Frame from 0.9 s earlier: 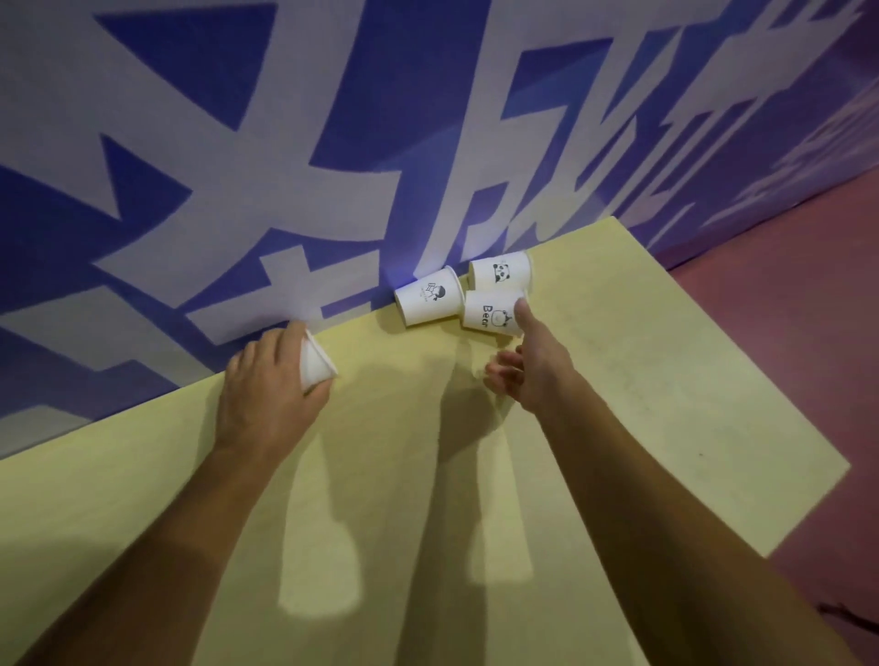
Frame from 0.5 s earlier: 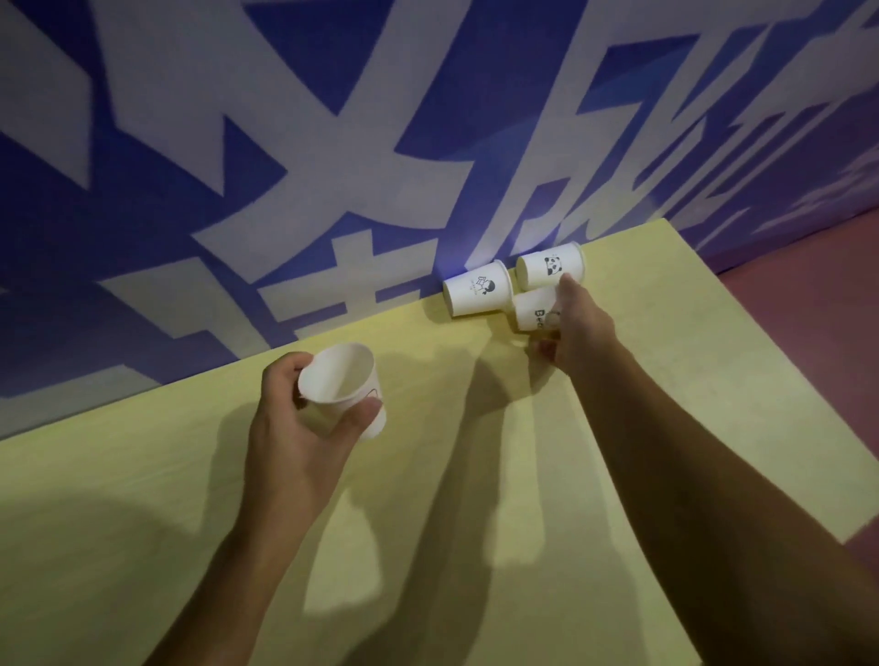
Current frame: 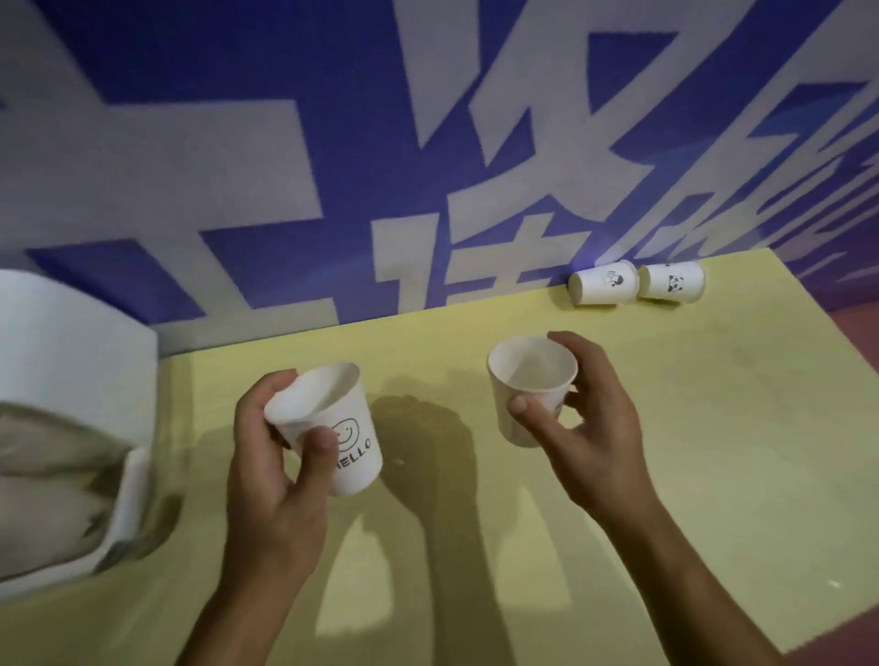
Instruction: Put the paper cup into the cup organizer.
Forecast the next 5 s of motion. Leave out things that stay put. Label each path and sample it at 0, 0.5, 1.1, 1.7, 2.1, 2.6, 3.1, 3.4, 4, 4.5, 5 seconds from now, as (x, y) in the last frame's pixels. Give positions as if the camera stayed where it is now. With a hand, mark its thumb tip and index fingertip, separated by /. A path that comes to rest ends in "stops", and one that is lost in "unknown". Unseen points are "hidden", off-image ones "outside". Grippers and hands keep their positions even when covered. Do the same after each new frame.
white paper cup with HELLO smiley: (330, 426) outside outside outside outside hidden hidden hidden hidden hidden hidden
white paper cup with deer print: (530, 386) outside outside outside hidden outside outside outside stops
white paper cup with cartoon figure: (604, 284) (604, 284) (604, 284) (604, 284) (604, 284) (604, 284) (604, 284) (604, 284) (604, 284) (615, 289) (563, 303)
left hand: (320, 421)/(290, 375) outside outside outside outside outside outside outside (619, 337)/(595, 288) (620, 307)/(616, 270) (594, 294)/(545, 262)
right hand: (516, 396)/(544, 344) outside outside outside/(11, 517) outside outside outside (23, 570)/(142, 475) (657, 457)/(658, 454) (705, 356)/(694, 369) (685, 249)/(666, 280)

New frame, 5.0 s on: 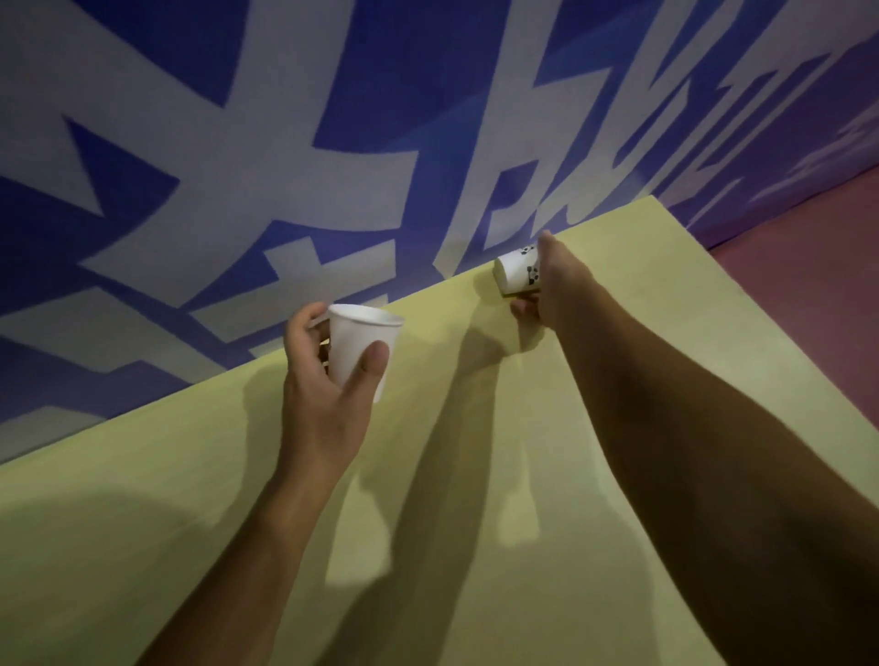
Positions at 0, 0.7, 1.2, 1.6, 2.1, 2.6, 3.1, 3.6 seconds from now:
white paper cup with cartoon figure: (360, 350) outside hidden hidden outside outside hidden hidden
white paper cup with panda print: (521, 271) (160, 558) outside outside outside outside hidden outside
left hand: (382, 339)/(322, 301) outside unknown
right hand: (537, 227)/(528, 266) (108, 593)/(178, 492) outside unknown

